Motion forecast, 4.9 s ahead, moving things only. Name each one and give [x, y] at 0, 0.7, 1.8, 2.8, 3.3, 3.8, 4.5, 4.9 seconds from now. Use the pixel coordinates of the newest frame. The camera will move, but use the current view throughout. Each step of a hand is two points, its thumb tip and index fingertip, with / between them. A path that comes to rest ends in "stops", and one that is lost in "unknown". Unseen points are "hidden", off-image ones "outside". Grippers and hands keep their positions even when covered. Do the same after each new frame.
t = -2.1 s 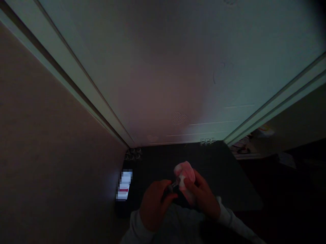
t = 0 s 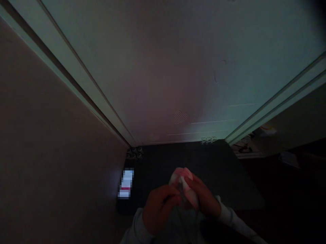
small clear stemmed glass: [180, 188] [179, 177] [179, 185] [179, 191] [179, 189] [181, 189] [179, 181] [184, 187]
pink and white striped cloth: [185, 184] [186, 183] [189, 178] [197, 180] [191, 180] [193, 177] [190, 175] [189, 177]
left hand: [178, 195]/[182, 203] [174, 188]/[178, 180] [171, 195]/[174, 187] [170, 195]/[170, 185] [174, 198]/[172, 183] [173, 196]/[173, 198] [179, 196]/[172, 175] [179, 200]/[178, 193]
right hand: [185, 177]/[178, 177] [184, 170]/[180, 174] [189, 181]/[182, 175] [189, 198]/[184, 186] [195, 198]/[189, 176] [189, 193]/[185, 184] [188, 179]/[183, 171] [192, 185]/[184, 180]

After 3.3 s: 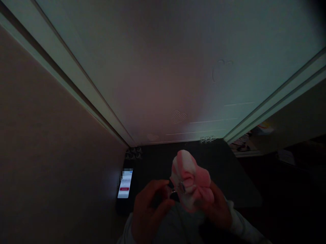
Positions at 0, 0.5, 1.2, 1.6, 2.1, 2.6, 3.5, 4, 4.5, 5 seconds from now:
small clear stemmed glass: [178, 189] [179, 189] [177, 181] [182, 187] [182, 198] [177, 192] [177, 183] [178, 184] [179, 189] [179, 187]
pink and white striped cloth: [190, 180] [192, 177] [188, 175] [187, 177] [197, 181] [194, 182] [184, 184] [187, 177] [191, 176] [192, 176]
left hand: [173, 199]/[170, 183] [171, 197]/[172, 199] [178, 196]/[171, 175] [178, 201]/[177, 193] [180, 217]/[173, 199] [165, 184]/[170, 197] [177, 193]/[177, 183] [177, 199]/[179, 191] [174, 198]/[171, 188] [169, 183]/[173, 192]
right hand: [194, 198]/[188, 176] [188, 193]/[184, 184] [186, 179]/[181, 171] [190, 185]/[183, 180] [196, 206]/[186, 188] [182, 202]/[177, 190] [182, 172]/[174, 177] [186, 178]/[181, 178] [188, 192]/[183, 182] [188, 191]/[185, 179]

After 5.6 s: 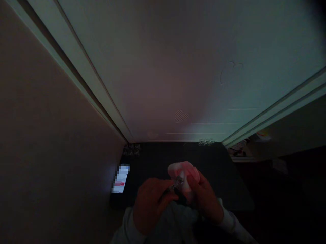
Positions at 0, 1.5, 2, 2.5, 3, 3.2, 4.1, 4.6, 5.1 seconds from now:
small clear stemmed glass: [178, 183] [168, 179] [168, 180] [179, 178] [171, 176] [171, 178] [172, 180] [173, 183] [175, 191]
pink and white striped cloth: [185, 176] [181, 174] [181, 181] [190, 170] [186, 171] [188, 172] [185, 173] [186, 174] [187, 178]
left hand: [177, 195]/[174, 185] [164, 179]/[163, 185] [163, 183]/[167, 186] [171, 181]/[175, 181] [167, 182]/[171, 181] [168, 186]/[172, 177] [171, 184]/[171, 184] [174, 188]/[172, 186] [175, 196]/[172, 194]
right hand: [186, 176]/[180, 172] [181, 182]/[174, 171] [186, 189]/[175, 180] [190, 187]/[183, 181] [184, 187]/[178, 185] [185, 187]/[176, 183] [186, 187]/[180, 180] [189, 189]/[185, 189] [189, 197]/[185, 199]

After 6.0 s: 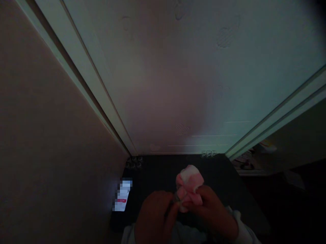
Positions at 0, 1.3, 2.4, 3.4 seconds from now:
small clear stemmed glass: [176, 198] [184, 198] [177, 214] [172, 226]
pink and white striped cloth: [190, 185] [197, 191] [193, 206] [187, 213]
left hand: [174, 204]/[176, 203] [182, 212]/[182, 196] [181, 230]/[175, 216] [168, 231]/[171, 229]
right hand: [182, 201]/[189, 207] [193, 202]/[195, 202] [187, 214]/[184, 201] [181, 221]/[181, 215]

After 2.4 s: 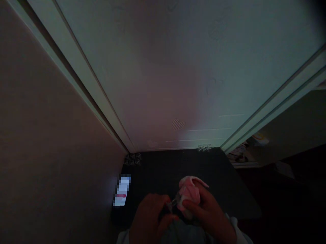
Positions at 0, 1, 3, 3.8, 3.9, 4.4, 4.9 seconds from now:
small clear stemmed glass: [174, 202] [170, 214] hidden [178, 178] [176, 180] [171, 182] [171, 176]
pink and white striped cloth: [190, 194] [184, 201] [183, 163] [184, 168] [184, 173] [184, 183] [185, 178]
left hand: [178, 215]/[172, 204] [166, 218]/[169, 216] [175, 179]/[177, 168] [177, 190]/[177, 184] [174, 194]/[173, 185] [166, 180]/[166, 184] [171, 184]/[165, 171]
right hand: [184, 201]/[181, 190] [178, 208]/[179, 204] [178, 161]/[177, 159] [184, 168]/[179, 167] [183, 174]/[178, 172] [178, 185]/[173, 179] [182, 177]/[178, 171]

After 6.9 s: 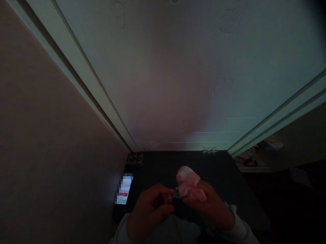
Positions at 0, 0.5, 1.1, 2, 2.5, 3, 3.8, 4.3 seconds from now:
small clear stemmed glass: [176, 193] [177, 189] [172, 188] [171, 191] [170, 193] [167, 191] [168, 190] [170, 189]
pink and white striped cloth: [190, 184] [192, 181] [188, 183] [179, 177] [179, 180] [178, 186] [183, 189] [183, 195]
left hand: [174, 207]/[176, 196] [176, 198]/[176, 190] [171, 194]/[171, 192] [173, 194]/[175, 185] [172, 197]/[176, 188] [168, 196]/[171, 188] [173, 193]/[174, 186] [173, 191]/[175, 183]
right hand: [183, 199]/[187, 194] [186, 190]/[184, 180] [204, 185]/[189, 178] [185, 198]/[174, 190] [178, 205]/[170, 196] [186, 191]/[177, 189] [188, 179]/[187, 190] [180, 191]/[175, 175]

